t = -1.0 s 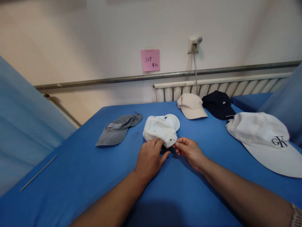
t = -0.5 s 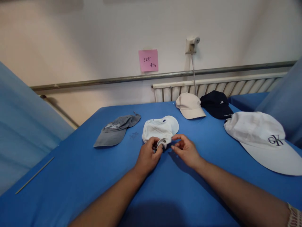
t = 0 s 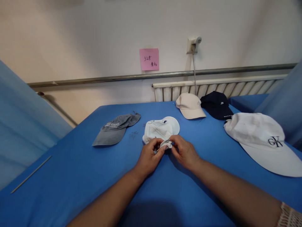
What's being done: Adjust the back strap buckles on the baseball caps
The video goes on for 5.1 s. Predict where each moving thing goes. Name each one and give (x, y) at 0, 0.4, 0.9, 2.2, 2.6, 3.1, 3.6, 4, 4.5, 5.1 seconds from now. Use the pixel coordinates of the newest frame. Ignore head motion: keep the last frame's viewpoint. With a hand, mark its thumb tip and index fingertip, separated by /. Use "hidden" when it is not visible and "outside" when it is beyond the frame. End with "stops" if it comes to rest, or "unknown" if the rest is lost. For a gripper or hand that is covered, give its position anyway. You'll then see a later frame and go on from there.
left hand: (165, 147)/(165, 144) (163, 146)/(162, 141) (169, 154)/(168, 147) (168, 147)/(165, 152) (168, 149)/(165, 154) (169, 149)/(165, 153) (170, 149)/(166, 151) (170, 155)/(169, 147) (164, 147)/(166, 145) (161, 151)/(167, 149)
right hand: (173, 148)/(169, 142) (169, 146)/(173, 146) (172, 144)/(175, 147) (172, 146)/(172, 144) (172, 146)/(175, 144) (172, 149)/(174, 146) (171, 148)/(175, 146) (172, 143)/(178, 143) (174, 146)/(173, 141) (173, 149)/(171, 146)

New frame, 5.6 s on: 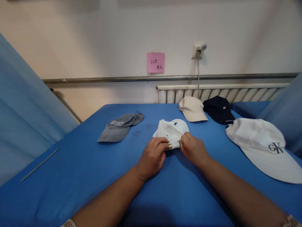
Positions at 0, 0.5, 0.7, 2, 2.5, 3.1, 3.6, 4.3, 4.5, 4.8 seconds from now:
white baseball cap with small navy logo: (171, 132) (173, 141) (173, 141) (171, 146) (168, 150) (167, 152) (168, 152) (164, 162) (166, 161) (166, 162)
left hand: (163, 152)/(171, 149) (159, 144)/(160, 136) (158, 141)/(160, 141) (154, 144)/(155, 144) (163, 147)/(165, 139) (161, 145)/(163, 141) (162, 145)/(163, 142) (157, 141)/(157, 136) (153, 142)/(156, 136) (156, 150)/(158, 152)
right hand: (183, 143)/(182, 145) (186, 141)/(185, 137) (183, 141)/(182, 142) (188, 141)/(187, 141) (178, 155)/(178, 157) (174, 147)/(171, 141) (178, 147)/(175, 148) (176, 153)/(178, 155) (181, 147)/(183, 150) (182, 146)/(184, 150)

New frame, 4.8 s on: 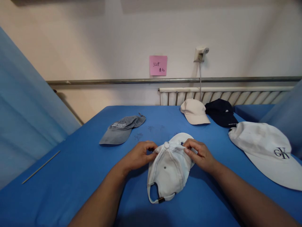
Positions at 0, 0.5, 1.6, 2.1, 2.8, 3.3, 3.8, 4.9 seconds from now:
white baseball cap with small navy logo: (170, 166) (165, 168) (168, 158) (175, 146) (178, 146) (218, 138) (221, 144) (223, 148)
left hand: (160, 153)/(161, 155) (152, 141)/(153, 138) (151, 142)/(151, 144) (151, 139)/(150, 140) (162, 142)/(161, 143) (198, 125)/(199, 125) (189, 144)/(191, 142) (165, 140)/(167, 140)
right hand: (186, 149)/(188, 154) (184, 157)/(184, 160) (187, 141)/(187, 144) (194, 135)/(193, 137) (194, 138)/(194, 140) (236, 140)/(236, 141) (237, 144)/(237, 146) (176, 154)/(173, 153)

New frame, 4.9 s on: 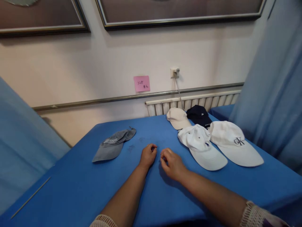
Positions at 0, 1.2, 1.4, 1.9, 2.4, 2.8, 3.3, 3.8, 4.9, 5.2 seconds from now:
gray baseball cap with white lettering: (113, 144) (121, 139) (144, 135) (148, 143) (147, 139) stops
left hand: (155, 149)/(157, 148) (130, 146)/(131, 141) (139, 147)/(141, 146) (134, 145)/(137, 140) (149, 153)/(152, 146) (145, 146)/(146, 146) (151, 152)/(154, 147) (152, 150)/(152, 149) (150, 147)/(149, 149) (151, 148)/(150, 149)

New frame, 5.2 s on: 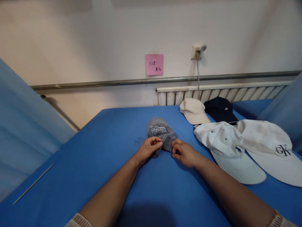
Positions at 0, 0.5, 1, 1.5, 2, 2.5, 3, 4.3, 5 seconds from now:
left hand: (164, 144)/(162, 143) (166, 144)/(164, 144) (169, 145)/(167, 146) (168, 146)/(166, 144) (155, 134)/(153, 134) (167, 143)/(165, 148) (168, 146)/(166, 150) (161, 142)/(163, 139) (163, 146)/(166, 143)
right hand: (174, 156)/(174, 156) (174, 142)/(177, 144) (168, 148)/(169, 143) (170, 150)/(167, 145) (171, 145)/(169, 141) (170, 146)/(168, 142) (169, 148)/(167, 144) stops

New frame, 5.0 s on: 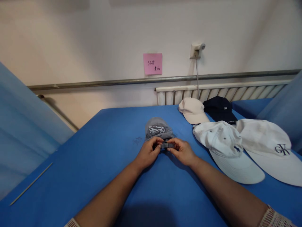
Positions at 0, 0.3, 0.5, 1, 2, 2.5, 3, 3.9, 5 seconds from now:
left hand: (161, 146)/(164, 143) (160, 146)/(164, 146) (162, 146)/(165, 145) (164, 150)/(163, 151) (164, 147)/(163, 149) (165, 149)/(165, 151) (166, 150)/(168, 146) stops

